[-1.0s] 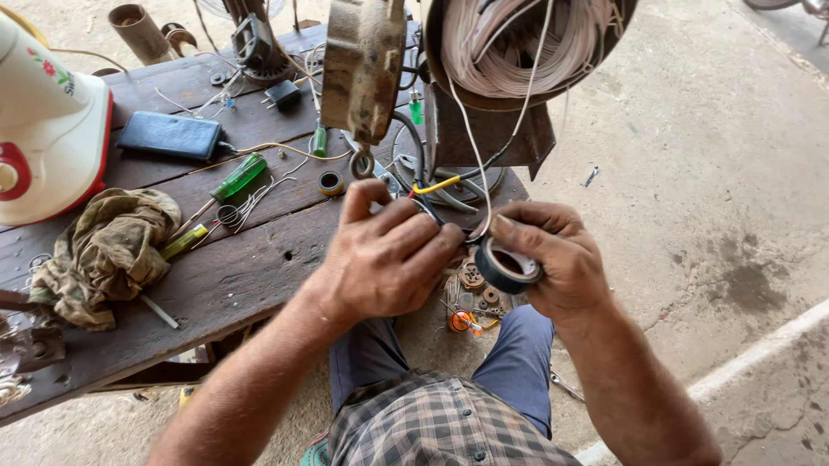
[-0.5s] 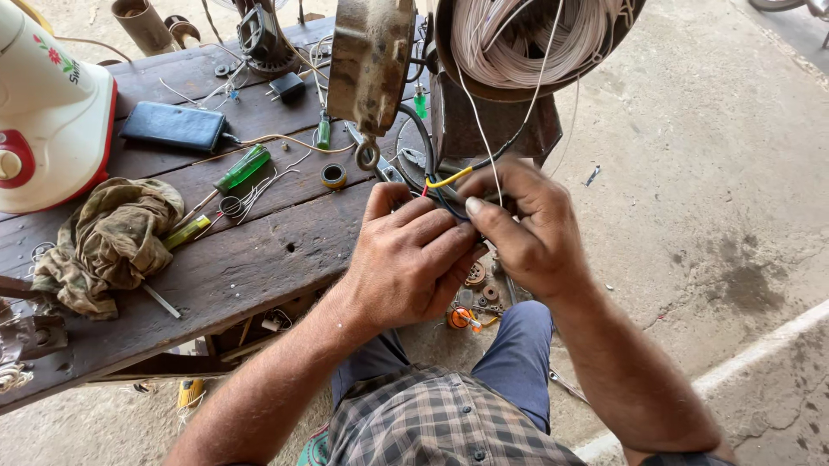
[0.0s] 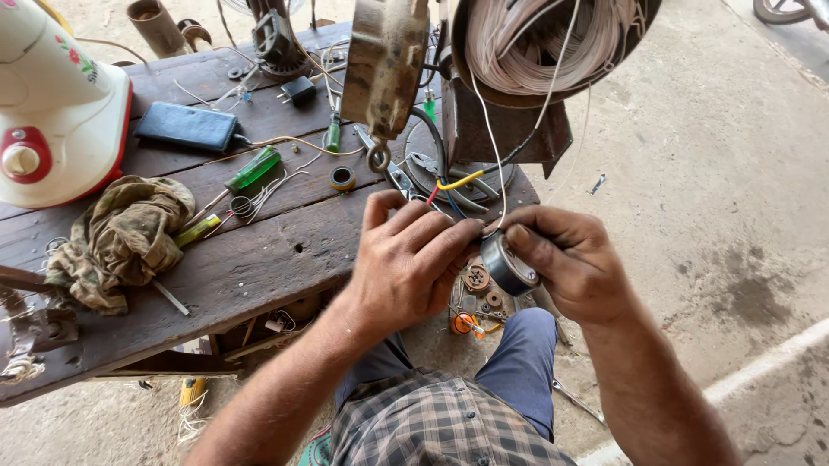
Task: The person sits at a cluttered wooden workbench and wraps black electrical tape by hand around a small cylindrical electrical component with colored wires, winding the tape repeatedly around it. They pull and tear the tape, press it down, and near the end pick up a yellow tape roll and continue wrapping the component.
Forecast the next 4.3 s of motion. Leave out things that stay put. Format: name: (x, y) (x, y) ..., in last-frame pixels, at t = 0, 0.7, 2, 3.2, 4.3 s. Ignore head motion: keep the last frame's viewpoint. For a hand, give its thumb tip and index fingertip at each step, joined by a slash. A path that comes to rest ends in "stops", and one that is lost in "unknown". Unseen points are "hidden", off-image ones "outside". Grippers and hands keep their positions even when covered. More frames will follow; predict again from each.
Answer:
black electrical tape roll: (509, 264) (493, 224) hidden (340, 235) (352, 229)
yellow tape roll: (342, 179) (342, 179) (342, 179) (337, 172) (431, 261)
left hand: (473, 252)/(479, 226) (474, 240)/(471, 215) (479, 250)/(456, 201) (344, 180)/(338, 168) (429, 290)/(410, 250)
right hand: (521, 240)/(498, 232) (502, 195)/(479, 192) (454, 301)/(447, 293) (361, 261)/(359, 226) (431, 282)/(435, 259)

